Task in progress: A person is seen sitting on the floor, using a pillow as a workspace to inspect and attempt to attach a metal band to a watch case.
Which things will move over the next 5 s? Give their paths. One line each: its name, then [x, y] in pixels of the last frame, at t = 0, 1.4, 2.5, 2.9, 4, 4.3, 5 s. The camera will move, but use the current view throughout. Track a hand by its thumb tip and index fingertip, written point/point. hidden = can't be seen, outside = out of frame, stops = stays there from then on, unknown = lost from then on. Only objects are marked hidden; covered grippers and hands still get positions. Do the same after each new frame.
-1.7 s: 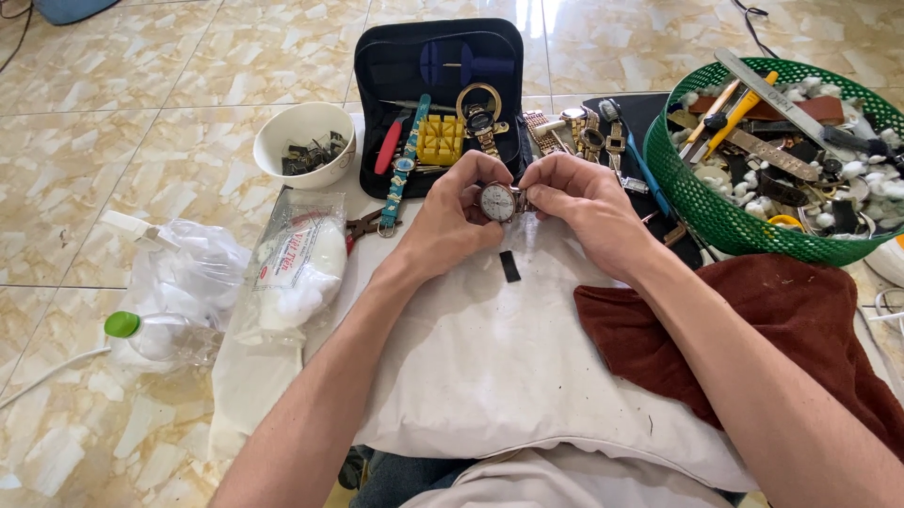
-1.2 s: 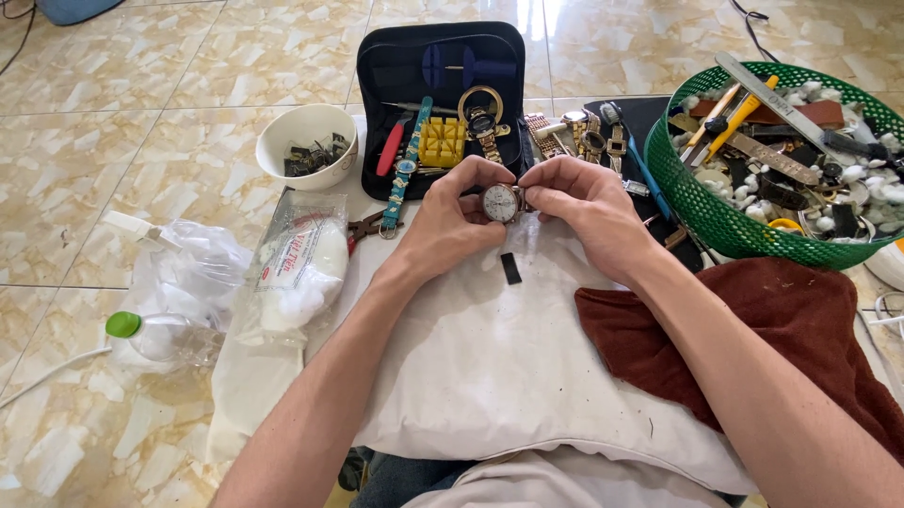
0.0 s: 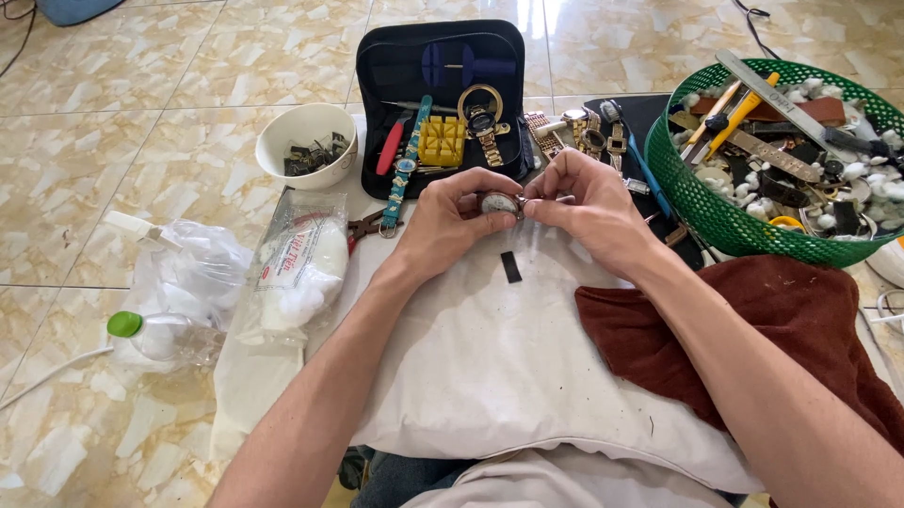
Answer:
left hand: [519, 225]/[520, 190] [522, 215]/[520, 184] [519, 211]/[518, 181] [519, 204]/[518, 178] [516, 213]/[520, 190] [519, 213]/[523, 190] [523, 218]/[516, 176]
right hand: [526, 215]/[544, 194] [526, 207]/[547, 183] [519, 207]/[523, 184] [531, 199]/[525, 183] [526, 213]/[552, 188] [528, 211]/[553, 193] [523, 201]/[525, 187]

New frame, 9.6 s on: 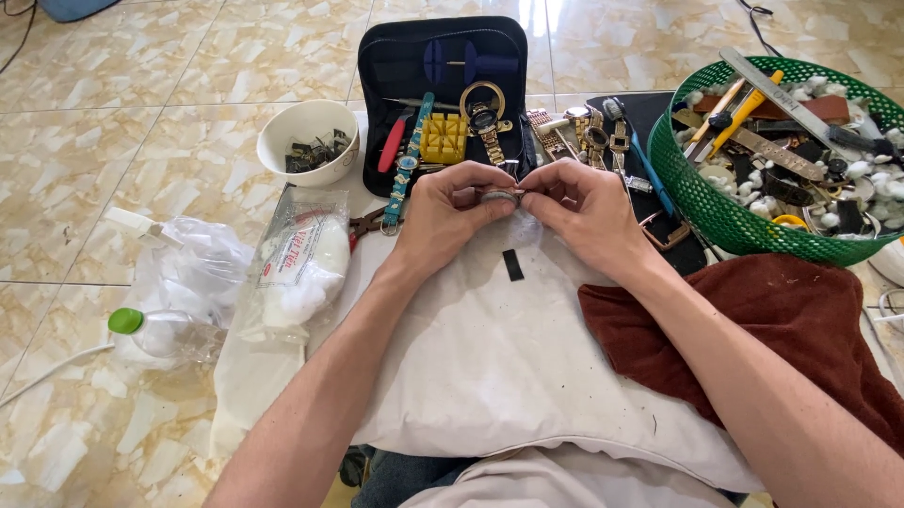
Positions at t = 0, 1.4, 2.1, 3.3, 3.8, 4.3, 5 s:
round watch case with white dial: [499, 196] [498, 209] [513, 197] [532, 192] [544, 204] [547, 207] [537, 214]
silver metal link watch band: [521, 192] [539, 185] [527, 174] [525, 212] [537, 217] [533, 213] [529, 233]
left hand: [518, 211]/[513, 182] [518, 224]/[508, 201] [527, 217]/[519, 189] [509, 204]/[527, 173] [519, 221]/[521, 186] [501, 221]/[513, 187] [513, 219]/[527, 186]
right hand: [527, 201]/[525, 185] [526, 205]/[535, 175] [541, 184]/[535, 176] [543, 196]/[532, 180] [543, 196]/[534, 180] [546, 197]/[536, 182] [538, 211]/[522, 200]

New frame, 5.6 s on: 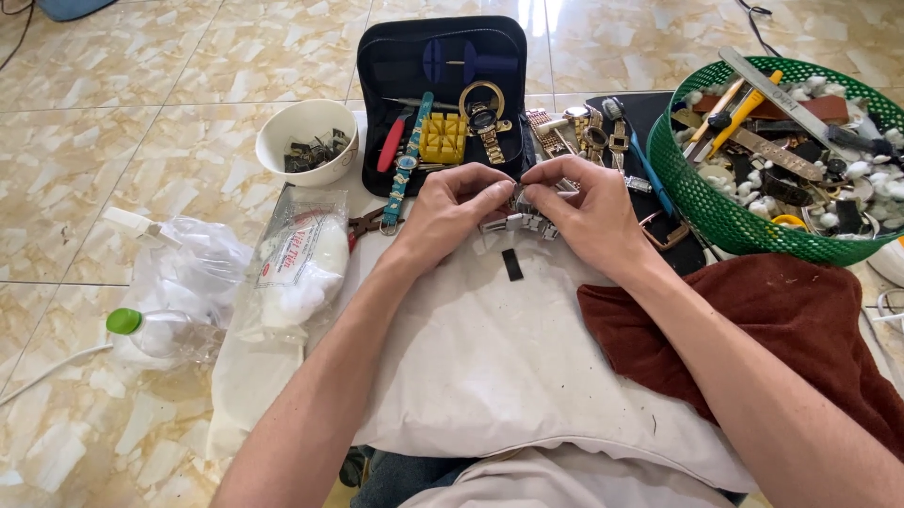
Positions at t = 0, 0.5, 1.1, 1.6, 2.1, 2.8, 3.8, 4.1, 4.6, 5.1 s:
round watch case with white dial: [533, 200] [533, 196] [532, 196] [531, 195] [530, 195] [529, 196] [533, 196] [532, 195] [537, 220] [540, 265]
silver metal link watch band: [516, 222] [519, 220] [517, 222] [516, 222] [516, 223] [513, 223] [511, 220] [508, 219] [510, 220] [486, 226]
left hand: [506, 188]/[511, 183] [502, 186]/[508, 180] [505, 181]/[507, 170] [505, 183]/[508, 173] [506, 180]/[508, 174] [500, 180]/[503, 171] [504, 188]/[507, 175] [503, 187]/[508, 174] [503, 185]/[504, 172] [502, 179]/[498, 169]
right hand: [530, 194]/[523, 176] [529, 204]/[522, 174] [530, 206]/[521, 172] [529, 207]/[524, 172] [526, 206]/[522, 173] [525, 205]/[520, 173] [529, 207]/[522, 180] [530, 207]/[523, 178] [533, 205]/[524, 199] [519, 224]/[514, 216]

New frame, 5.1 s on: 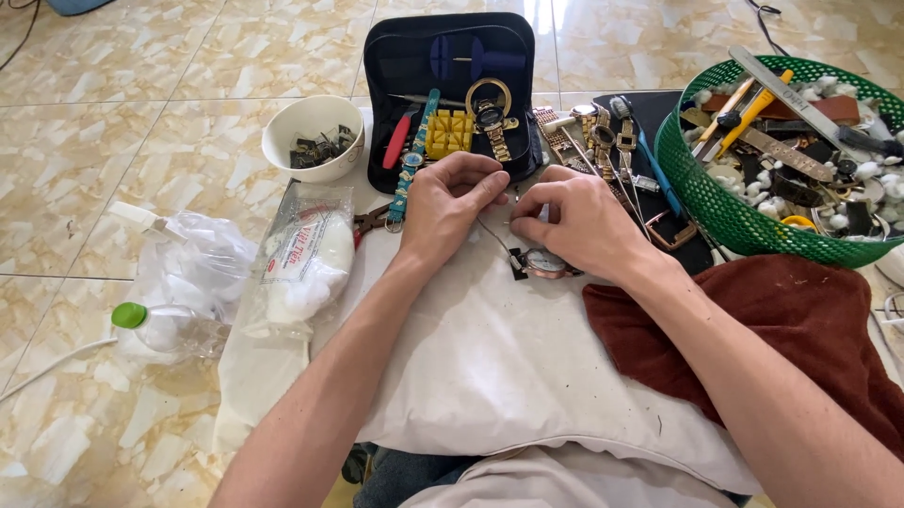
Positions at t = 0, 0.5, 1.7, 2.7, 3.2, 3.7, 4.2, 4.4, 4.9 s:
silver metal link watch band: [489, 226] [487, 223] [496, 200] stops
right hand: [522, 224]/[517, 216] [541, 192]/[527, 196] [524, 192]/[518, 188] [523, 193]/[519, 188] [523, 192]/[520, 186] [522, 196]/[519, 188] [522, 198]/[520, 187] [530, 196]/[520, 185] [526, 192]/[517, 171]

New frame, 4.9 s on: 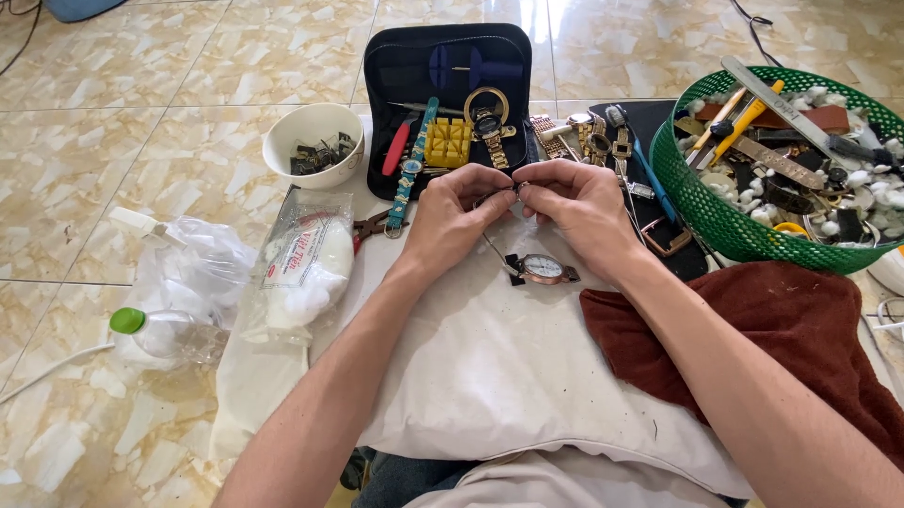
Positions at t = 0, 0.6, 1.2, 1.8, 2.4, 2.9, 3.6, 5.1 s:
left hand: [514, 198]/[512, 186] [513, 198]/[515, 185] [512, 201]/[514, 187] [518, 209]/[518, 188] [520, 205]/[518, 186] [513, 205]/[515, 190] [516, 212]/[519, 196] [519, 217]/[513, 193]
right hand: [527, 196]/[517, 174] [524, 199]/[520, 175] [523, 199]/[525, 178] [519, 205]/[519, 180] [523, 203]/[521, 180] [527, 194]/[517, 178] [521, 188]/[529, 157] [523, 194]/[524, 170]

